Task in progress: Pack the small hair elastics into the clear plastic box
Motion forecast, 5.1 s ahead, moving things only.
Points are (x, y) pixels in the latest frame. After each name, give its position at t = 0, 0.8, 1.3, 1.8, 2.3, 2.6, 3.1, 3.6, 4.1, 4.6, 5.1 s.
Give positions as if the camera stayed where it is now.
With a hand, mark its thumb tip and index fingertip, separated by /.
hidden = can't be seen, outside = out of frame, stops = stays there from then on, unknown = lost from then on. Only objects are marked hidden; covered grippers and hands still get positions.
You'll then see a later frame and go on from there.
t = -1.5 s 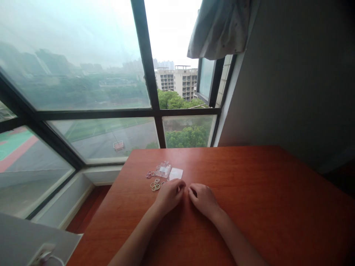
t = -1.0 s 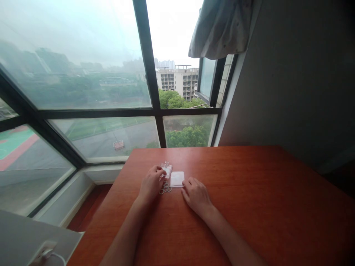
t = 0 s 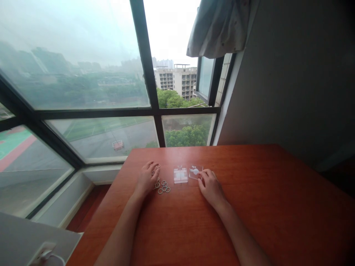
pale mint hair elastic: hidden hidden (185, 213) (185, 213) (185, 213) (185, 213) (185, 213) (185, 214) (185, 208) (186, 202) (186, 202)
left hand: (159, 169)/(160, 165) (171, 192)/(176, 191) (174, 185)/(179, 184) (167, 183)/(169, 185) (169, 184)/(171, 184) (174, 211)/(174, 200) (186, 199)/(189, 194) (183, 218)/(184, 207) (184, 197)/(187, 195) (178, 184)/(179, 184) (177, 186)/(180, 187)
right hand: (201, 179)/(198, 175) (199, 181)/(195, 176) (200, 181)/(195, 177) (199, 181)/(192, 178) (199, 181)/(193, 175) (190, 195)/(188, 186) (196, 191)/(193, 192) (193, 198)/(190, 193) (194, 188)/(190, 183) (198, 183)/(192, 183) (199, 185)/(195, 187)

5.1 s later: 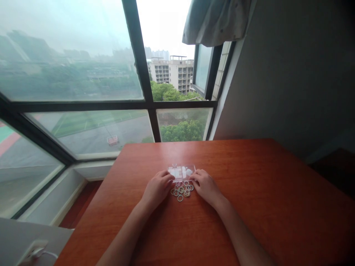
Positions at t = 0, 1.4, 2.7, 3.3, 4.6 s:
left hand: (172, 182)/(175, 182) (175, 196)/(178, 199) (167, 171)/(167, 172) (175, 176)/(177, 177) (172, 171)/(172, 172)
right hand: (194, 180)/(190, 182) (190, 192)/(187, 195) (190, 198)/(186, 197) (188, 185)/(185, 185) (188, 188)/(187, 189)

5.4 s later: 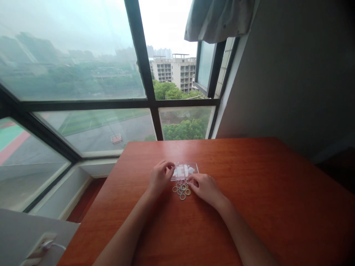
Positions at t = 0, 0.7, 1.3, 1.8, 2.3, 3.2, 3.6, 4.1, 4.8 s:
left hand: (174, 168)/(175, 169) (177, 170)/(178, 171) (179, 174)/(180, 175) (171, 167)/(172, 167) (171, 172)/(172, 172) (182, 179)/(184, 180) (177, 168)/(179, 169) (176, 170)/(178, 170) (182, 176)/(183, 178)
right hand: (190, 183)/(189, 183) (189, 181)/(187, 182) (190, 178)/(189, 178) (191, 180)/(189, 181) (194, 190)/(191, 191) (186, 179)/(185, 180) (185, 181)/(185, 182) (184, 186)/(185, 188) (187, 175)/(187, 178)

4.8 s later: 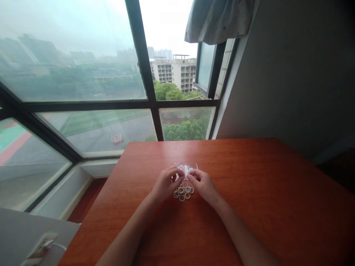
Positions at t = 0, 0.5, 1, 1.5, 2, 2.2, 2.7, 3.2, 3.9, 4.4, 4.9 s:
left hand: (183, 177)/(183, 179) (178, 168)/(178, 167) (178, 172)/(180, 172) (183, 178)/(184, 180) (176, 167)/(178, 166) (176, 167)/(178, 167) (179, 175)/(182, 173) (180, 172)/(180, 174) (174, 170)/(176, 170) (176, 188)/(177, 192) (177, 185)/(178, 188)
right hand: (188, 175)/(187, 179) (188, 183)/(187, 184) (189, 182)/(189, 183) (189, 177)/(188, 179) (184, 185)/(181, 185) (184, 186)/(183, 187) (186, 183)/(185, 184) (187, 177)/(187, 179) (189, 180)/(187, 181) (190, 182)/(188, 183) (191, 183)/(189, 183)

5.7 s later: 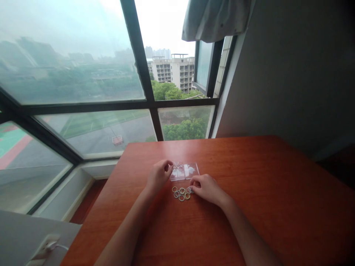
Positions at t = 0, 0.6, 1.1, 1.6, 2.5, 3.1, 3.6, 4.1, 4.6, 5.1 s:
lavender hair elastic: hidden (188, 189) (188, 189) (188, 189) (188, 189) (188, 189) (188, 189) (189, 188) (186, 179) (185, 179)
left hand: (173, 167)/(173, 169) (182, 175)/(183, 175) (177, 169)/(177, 171) (171, 167)/(172, 167) (174, 174)/(176, 175) (185, 183)/(186, 184) (171, 174)/(173, 175) (171, 174)/(172, 175) (185, 182)/(186, 184) (180, 180)/(181, 182)
right hand: (194, 188)/(191, 189) (191, 179)/(192, 181) (191, 177)/(191, 179) (194, 183)/(193, 184) (196, 188)/(194, 190) (191, 181)/(189, 181) (191, 183)/(190, 184) (191, 187)/(191, 188) (188, 180)/(189, 181) (189, 180)/(189, 181)

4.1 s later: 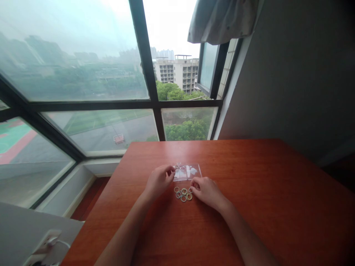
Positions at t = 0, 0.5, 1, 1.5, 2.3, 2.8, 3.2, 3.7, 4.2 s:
pale pink hair elastic: (194, 191) (194, 191) (194, 191) (194, 191) (192, 186) (188, 181) hidden hidden hidden
light green hair elastic: (184, 191) (184, 191) (184, 191) (184, 191) (184, 191) (184, 191) (184, 191) (185, 191) (186, 180)
lavender hair elastic: (191, 189) (188, 180) (187, 180) hidden hidden hidden hidden hidden hidden
left hand: (173, 174)/(174, 175) (187, 183)/(188, 185) (182, 180)/(183, 182) (172, 175)/(173, 176) (179, 178)/(181, 179) (186, 183)/(186, 185) (173, 175)/(174, 176) (175, 174)/(177, 176) (182, 179)/(182, 181)
right hand: (193, 187)/(193, 189) (191, 181)/(191, 181) (191, 181)/(191, 182) (196, 185)/(194, 186) (194, 186)/(193, 187) (191, 182)/(190, 182) (186, 190)/(188, 191) (188, 188)/(189, 190) (190, 181)/(190, 182)

